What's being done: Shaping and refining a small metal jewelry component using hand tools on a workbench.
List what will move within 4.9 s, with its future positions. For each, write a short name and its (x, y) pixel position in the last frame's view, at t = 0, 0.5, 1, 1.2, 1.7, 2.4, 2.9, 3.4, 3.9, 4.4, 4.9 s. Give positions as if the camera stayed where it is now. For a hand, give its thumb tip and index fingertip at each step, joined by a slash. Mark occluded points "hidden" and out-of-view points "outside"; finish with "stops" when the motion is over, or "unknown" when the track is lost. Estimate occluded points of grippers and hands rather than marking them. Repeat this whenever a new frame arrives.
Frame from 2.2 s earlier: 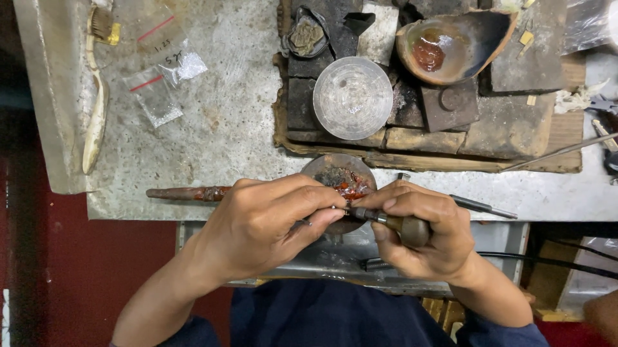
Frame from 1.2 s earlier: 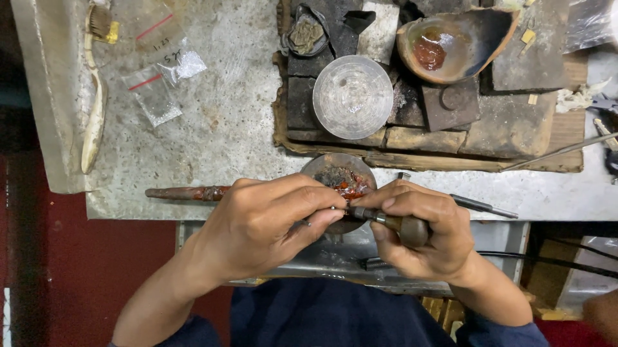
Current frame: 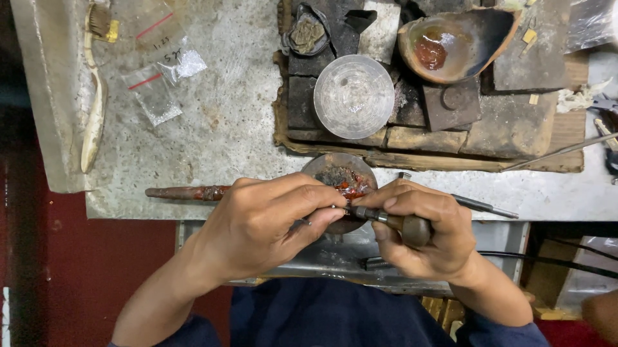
graver with round wooden handle: (404, 226) (403, 226) (404, 226) (404, 226) (403, 226) (401, 227) (404, 225) (405, 226) (403, 229) (403, 229) (425, 232)
right hand: (375, 230)/(393, 207) (376, 229)/(393, 206) (377, 227)/(394, 207) (374, 228)/(393, 207) (375, 229)/(393, 207) (374, 228)/(390, 206) (376, 228)/(393, 207) (377, 229)/(394, 207) (374, 232)/(392, 212) (372, 230)/(393, 210) (392, 233)/(411, 215)

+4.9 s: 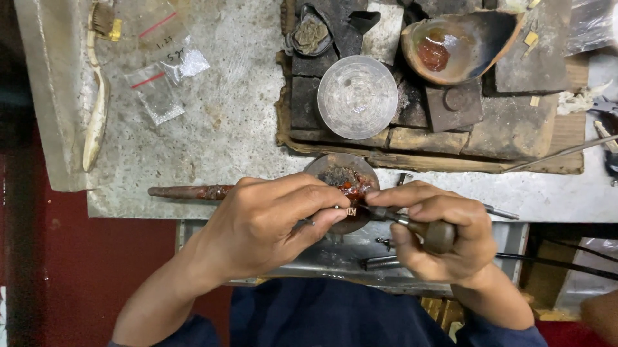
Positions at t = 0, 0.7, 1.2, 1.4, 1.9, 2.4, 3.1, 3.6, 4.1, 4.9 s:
graver with round wooden handle: (427, 231) (473, 170) (466, 181) stops
small metal hammer: (473, 205) (473, 205) (473, 205) (466, 204) (476, 237) (441, 249) (466, 253) (485, 215) (459, 193) (453, 192)
left hand: (343, 212)/(345, 202) (344, 208)/(344, 199) (347, 212)/(346, 200) (348, 210)/(348, 200) (348, 212)/(352, 201) (338, 209)/(343, 201) (348, 215)/(349, 203) (342, 217)/(349, 212) (337, 206)/(344, 185) (291, 217)/(281, 202)
right hand: (393, 233)/(413, 214) (485, 181)/(491, 162) (463, 205)/(479, 188) (463, 204)/(475, 188) (475, 241)/(481, 218) (453, 244)/(447, 224) (474, 271)/(462, 226) (490, 221)/(497, 208) (460, 202)/(467, 191) (458, 199)/(470, 188)

